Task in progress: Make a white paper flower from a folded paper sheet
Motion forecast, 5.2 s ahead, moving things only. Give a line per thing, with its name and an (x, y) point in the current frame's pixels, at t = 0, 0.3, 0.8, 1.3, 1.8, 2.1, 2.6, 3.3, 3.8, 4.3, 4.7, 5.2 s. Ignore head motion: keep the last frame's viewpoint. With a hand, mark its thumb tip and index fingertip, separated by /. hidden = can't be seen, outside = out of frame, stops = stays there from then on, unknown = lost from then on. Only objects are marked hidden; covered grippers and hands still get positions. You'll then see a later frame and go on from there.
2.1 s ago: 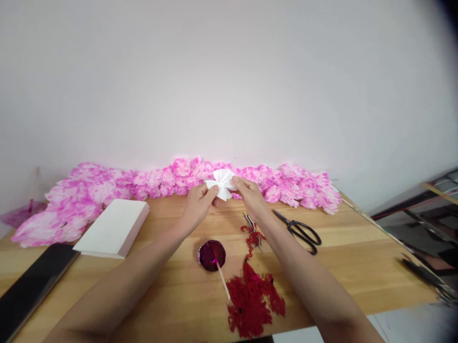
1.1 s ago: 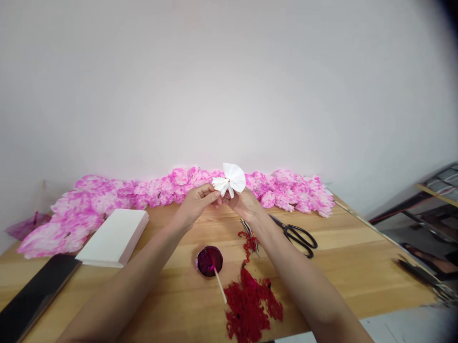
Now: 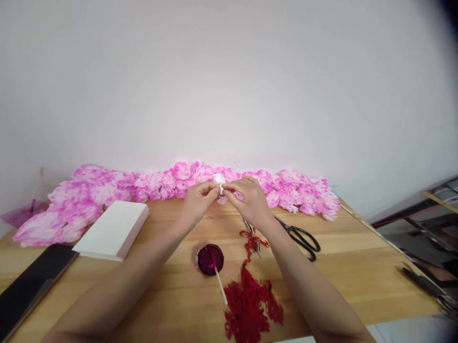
white folded paper flower: (220, 185) (220, 185) (220, 185) (227, 187) (223, 192) (228, 186) (224, 198) (224, 194) (225, 184) (223, 195) (225, 187) (224, 190)
left hand: (221, 189)/(223, 194) (221, 190)/(223, 195) (222, 191)/(223, 194) (215, 185)/(215, 190) (222, 189)/(219, 193) (222, 187)/(217, 191) (220, 190)/(213, 204) (221, 194)/(212, 205) (220, 187)/(218, 195) (217, 193)/(210, 205) (221, 192)/(217, 198) (216, 188)/(209, 202)
right hand: (225, 191)/(221, 193) (226, 191)/(221, 192) (225, 192)/(220, 192) (237, 182)/(234, 184) (226, 189)/(224, 188) (236, 178)/(233, 183) (223, 190)/(225, 196) (224, 188)/(224, 192) (236, 178)/(233, 182) (223, 188)/(224, 193) (232, 182)/(229, 189) (232, 181)/(240, 197)

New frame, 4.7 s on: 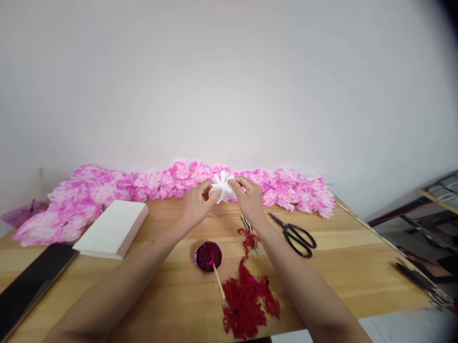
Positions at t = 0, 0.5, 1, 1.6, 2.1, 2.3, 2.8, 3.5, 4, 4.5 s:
white folded paper flower: (223, 186) (222, 189) (225, 187) (223, 186) (229, 181) (221, 187) (210, 178) (217, 181) (222, 183) (271, 203)
left hand: (219, 190)/(215, 197) (214, 187)/(208, 201) (221, 191)/(217, 201) (218, 188)/(216, 202) (206, 178)/(209, 193) (217, 183)/(214, 194) (206, 174)/(206, 187) (217, 185)/(211, 193) (220, 184)/(214, 196) (255, 198)/(257, 202)
right hand: (229, 181)/(227, 187) (229, 180)/(238, 195) (234, 177)/(243, 194) (228, 182)/(237, 193) (235, 177)/(247, 191) (226, 183)/(237, 197) (229, 181)/(229, 193) (236, 179)/(233, 184) (227, 185)/(221, 195) outside

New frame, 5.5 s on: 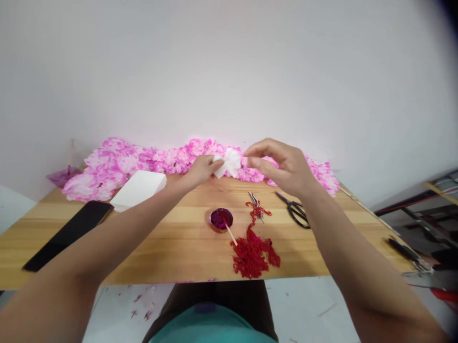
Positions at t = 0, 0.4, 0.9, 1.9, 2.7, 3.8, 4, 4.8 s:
white folded paper flower: (228, 163) (220, 177) (220, 179) (216, 179) (220, 183) (216, 180) (214, 177) (220, 186)
left hand: (225, 160)/(220, 170) (218, 178)/(216, 185) (219, 183)/(219, 189) (218, 184)/(216, 185) (218, 182)/(216, 187) (215, 181)/(213, 188) stops
right hand: (250, 161)/(242, 159) (239, 175)/(236, 172) (221, 178)/(222, 183) (222, 183)/(223, 187) (225, 180)/(227, 185) (226, 180)/(226, 181) (234, 174)/(232, 174) (226, 183)/(223, 181)

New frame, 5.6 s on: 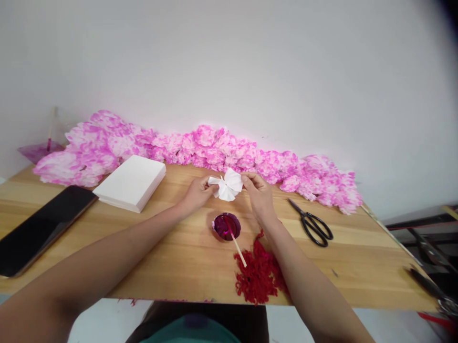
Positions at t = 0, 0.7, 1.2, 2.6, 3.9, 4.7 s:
white folded paper flower: (227, 185) (223, 181) (228, 182) (229, 188) (230, 180) (235, 175)
left hand: (220, 186)/(219, 187) (218, 186)/(216, 188) (225, 189)/(222, 171) (229, 191)/(223, 179) (236, 186)/(234, 183) (223, 173)/(221, 173)
right hand: (243, 177)/(239, 175) (219, 197)/(224, 175) (230, 185)/(230, 184) (229, 186)/(229, 186) (233, 180)/(234, 187) (241, 175)/(246, 189)

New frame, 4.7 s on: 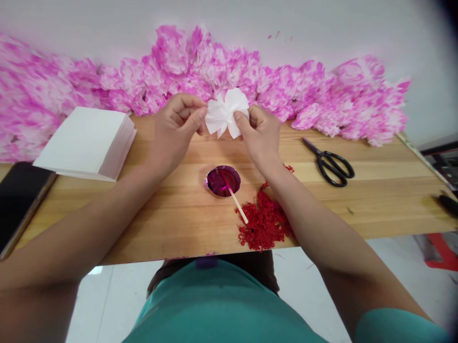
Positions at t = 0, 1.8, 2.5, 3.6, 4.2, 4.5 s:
white folded paper flower: (227, 112) (216, 120) (220, 119) (218, 132) (217, 133) (215, 126)
left hand: (207, 109)/(204, 110) (217, 139)/(216, 136) (214, 137)/(214, 136) (198, 130)/(204, 130) (201, 128)/(205, 119) (210, 123)/(209, 111)
right hand: (236, 110)/(246, 131) (223, 134)/(215, 137) (222, 134)/(216, 135) (239, 120)/(231, 120) (226, 126)/(226, 137) (224, 129)/(219, 133)

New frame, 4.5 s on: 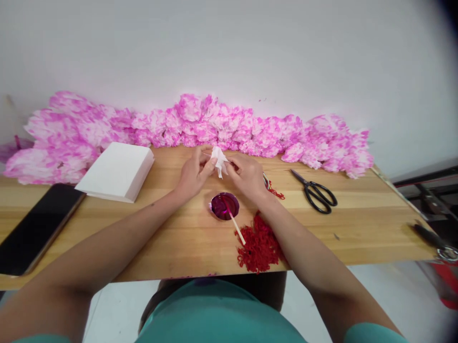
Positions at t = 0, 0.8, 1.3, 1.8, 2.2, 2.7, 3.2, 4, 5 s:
white folded paper flower: (219, 160) (215, 158) (214, 155) (217, 157) (217, 158) (224, 163) (224, 170) stops
left hand: (216, 159)/(214, 149) (208, 159)/(207, 141) (203, 152)/(203, 138) (203, 150)/(208, 140) (207, 152)/(212, 143) (220, 163)/(222, 168) (223, 168)/(226, 168) stops
right hand: (226, 163)/(221, 165) (221, 154)/(222, 161) (239, 166)/(236, 176) (235, 206)/(240, 218) (222, 172)/(215, 166) (230, 160)/(230, 165) (229, 160)/(228, 170) (226, 165)/(222, 162) (225, 168)/(222, 167)

